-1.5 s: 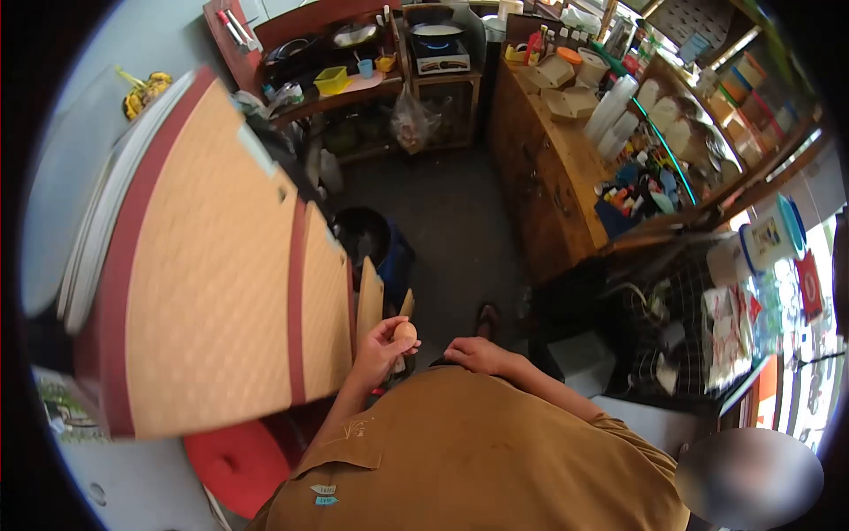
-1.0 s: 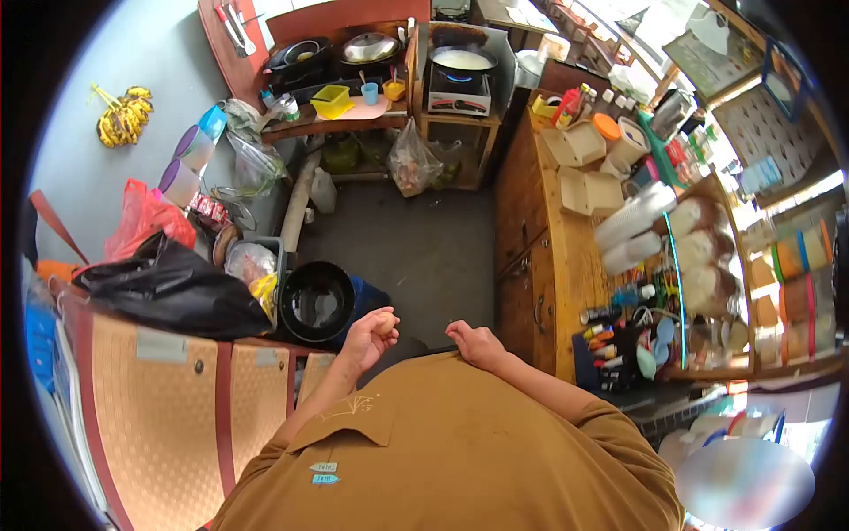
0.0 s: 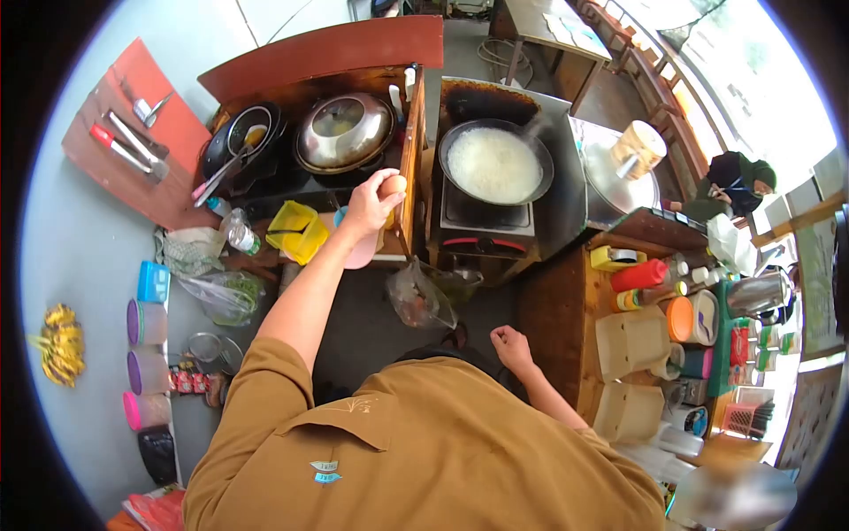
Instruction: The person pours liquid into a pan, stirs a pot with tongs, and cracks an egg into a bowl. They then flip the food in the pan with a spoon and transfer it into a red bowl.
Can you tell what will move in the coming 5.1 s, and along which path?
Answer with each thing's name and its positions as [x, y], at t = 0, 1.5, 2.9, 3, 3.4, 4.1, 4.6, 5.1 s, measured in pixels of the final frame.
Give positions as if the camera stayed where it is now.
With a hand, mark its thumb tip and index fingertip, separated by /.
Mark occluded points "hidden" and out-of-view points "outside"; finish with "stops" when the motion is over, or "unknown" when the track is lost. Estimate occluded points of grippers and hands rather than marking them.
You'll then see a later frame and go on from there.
brown egg: [393, 187] [342, 212] stops
left hand: [403, 195]/[396, 174] [337, 215]/[347, 204] [338, 216]/[346, 204] [339, 216]/[346, 203] [340, 215]/[347, 202] [340, 209]/[347, 197] [336, 211]/[346, 198] [333, 215]/[345, 199]
right hand: [493, 333]/[496, 333] [342, 218]/[350, 210] [341, 217]/[348, 205] stops

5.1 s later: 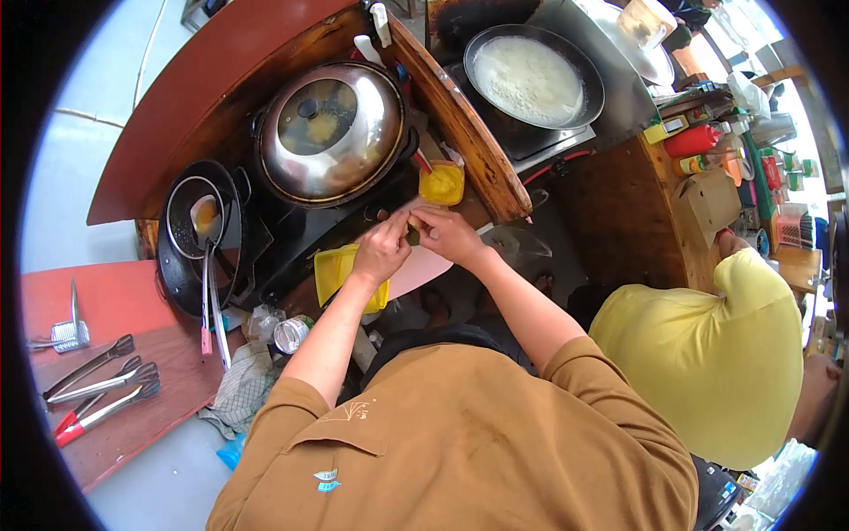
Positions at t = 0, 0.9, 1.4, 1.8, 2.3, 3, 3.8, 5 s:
brown egg: [411, 228] [411, 230] [477, 253] [524, 246] [521, 242] hidden hidden hidden
domed steel lid with glass window: [329, 131] [329, 131] [329, 131] [329, 131] [329, 131] [329, 131] [283, 135] [195, 239]
left hand: [401, 238]/[406, 211] [408, 240]/[409, 211] [480, 265]/[478, 242] [525, 254]/[525, 239] [521, 247]/[523, 235] [364, 125]/[364, 116] [225, 123]/[220, 107] [365, 238]/[348, 220]
right hand: [424, 229]/[418, 217] [417, 237]/[415, 217] [521, 248]/[523, 246] [538, 257]/[536, 258] [548, 250]/[545, 241] [550, 275]/[559, 266] [486, 270]/[485, 263] [467, 192]/[465, 184]

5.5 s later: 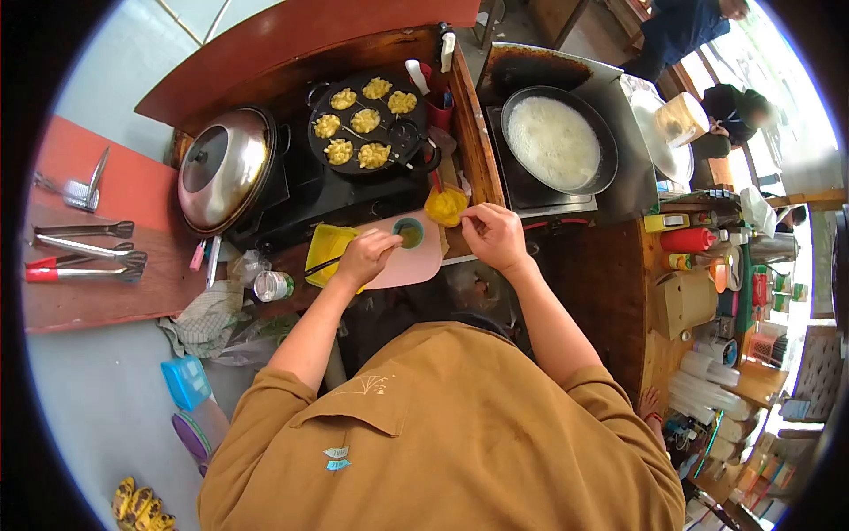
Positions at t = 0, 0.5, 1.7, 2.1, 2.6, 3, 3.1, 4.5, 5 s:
metal spoon: [401, 235] [387, 244] [358, 118] [346, 112] [349, 114] [347, 122] [346, 124] [377, 132] [358, 117]
left hand: [394, 245]/[398, 241] [364, 250]/[368, 250] [350, 134]/[359, 126] [340, 101]/[342, 105] [337, 108]/[337, 106] [331, 132]/[338, 129] [331, 130]/[339, 127] [356, 143]/[357, 143] [332, 129]/[336, 124]

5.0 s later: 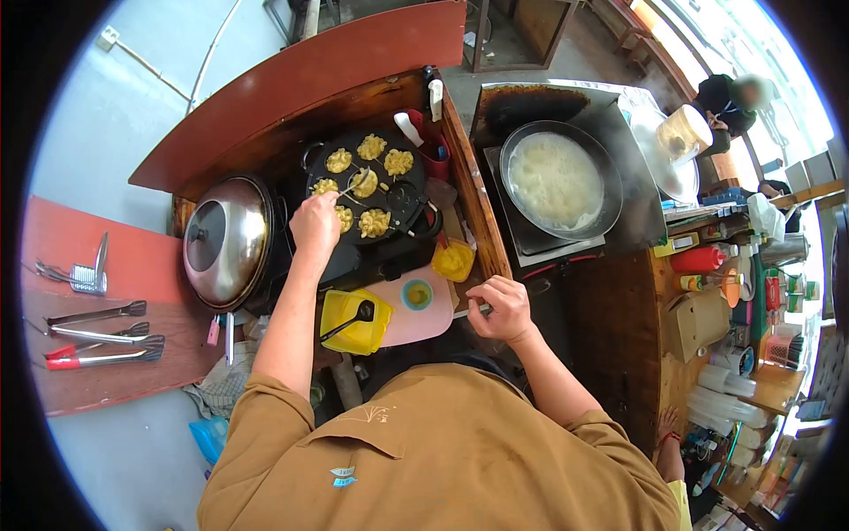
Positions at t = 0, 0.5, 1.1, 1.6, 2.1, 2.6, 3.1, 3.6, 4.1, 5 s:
metal spoon: [353, 186] [351, 171] [350, 167] [351, 196] [351, 200] [340, 185] [346, 177] [348, 185] [372, 195] [310, 149]
left hand: [328, 205]/[331, 198] [328, 180]/[333, 178] [335, 166]/[333, 172] [340, 204]/[342, 200] [341, 209]/[343, 206] [330, 206]/[332, 193] [331, 203]/[334, 185] [333, 210]/[337, 195] [350, 217]/[356, 205] [321, 177]/[321, 171]

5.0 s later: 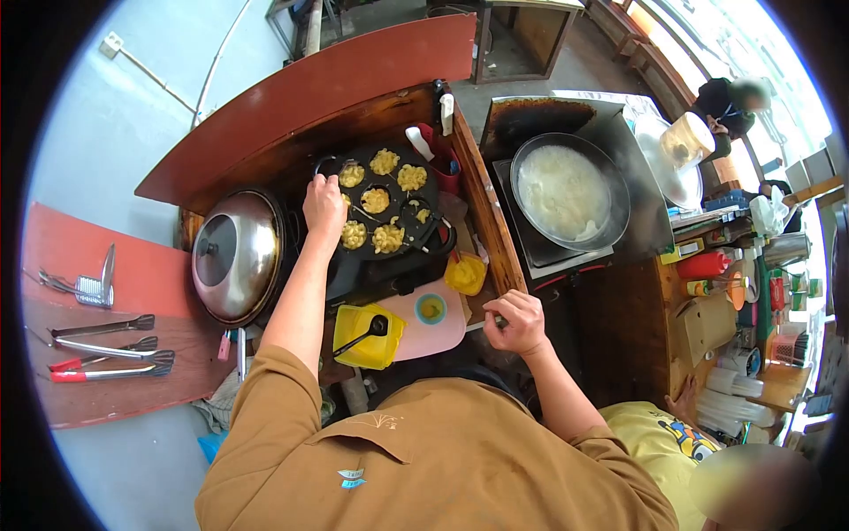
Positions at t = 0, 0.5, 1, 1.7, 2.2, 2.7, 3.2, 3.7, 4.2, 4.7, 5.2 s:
metal spoon: [322, 163] [345, 161] [332, 168] [328, 167] [335, 163] [345, 179] [352, 156] [359, 152] [364, 149] [358, 160] [351, 183]
left hand: [334, 192]/[333, 185] [331, 157]/[328, 166] [311, 158]/[317, 160] [305, 165]/[314, 166] [313, 162]/[312, 165] [320, 178]/[321, 181] [331, 169]/[330, 166] [356, 170]/[356, 167] [346, 140]/[346, 144] [337, 158]/[346, 158] [329, 183]/[329, 183]
right hand: [492, 311]/[492, 309] [493, 311]/[492, 309] [495, 312]/[495, 310] [491, 310]/[490, 307] [489, 309]/[488, 306] [489, 310]/[487, 307] [489, 311]/[488, 308] [456, 266]/[459, 268] [445, 232]/[451, 241] [445, 237]/[449, 241] [446, 275]/[455, 268]

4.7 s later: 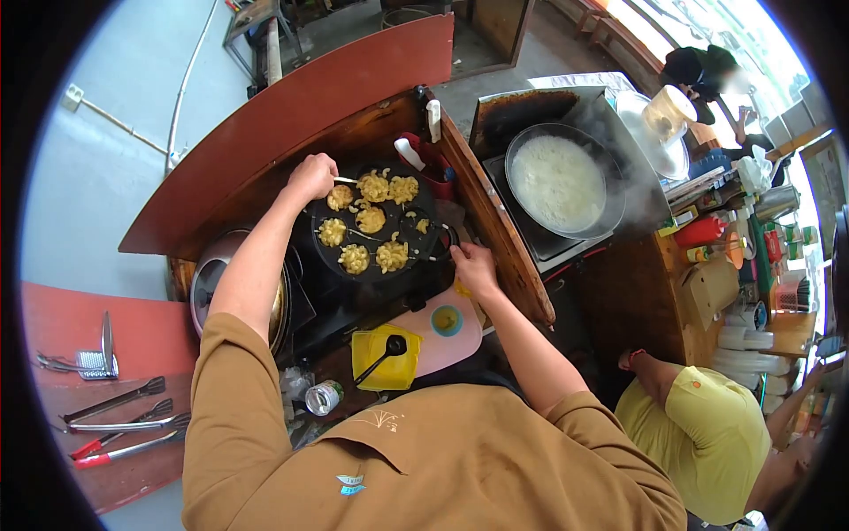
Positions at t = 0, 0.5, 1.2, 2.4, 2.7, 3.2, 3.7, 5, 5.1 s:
metal spoon: [348, 181] [347, 206] [357, 201] [362, 185] [354, 175] [334, 228] [334, 238] [333, 224] [330, 221]
left hand: [326, 182]/[334, 180] [323, 210]/[323, 210] [348, 202]/[349, 202] [349, 198]/[357, 198] [339, 194]/[341, 191] [322, 251]/[319, 244] [333, 259]/[329, 257] [324, 206]/[314, 214] [320, 201]/[313, 206]
right hand: [451, 247]/[454, 249] [463, 288]/[469, 279] [508, 341]/[504, 334] [495, 395]/[488, 372] [495, 393]/[486, 373] [496, 398]/[491, 375] [505, 400]/[499, 376] stops

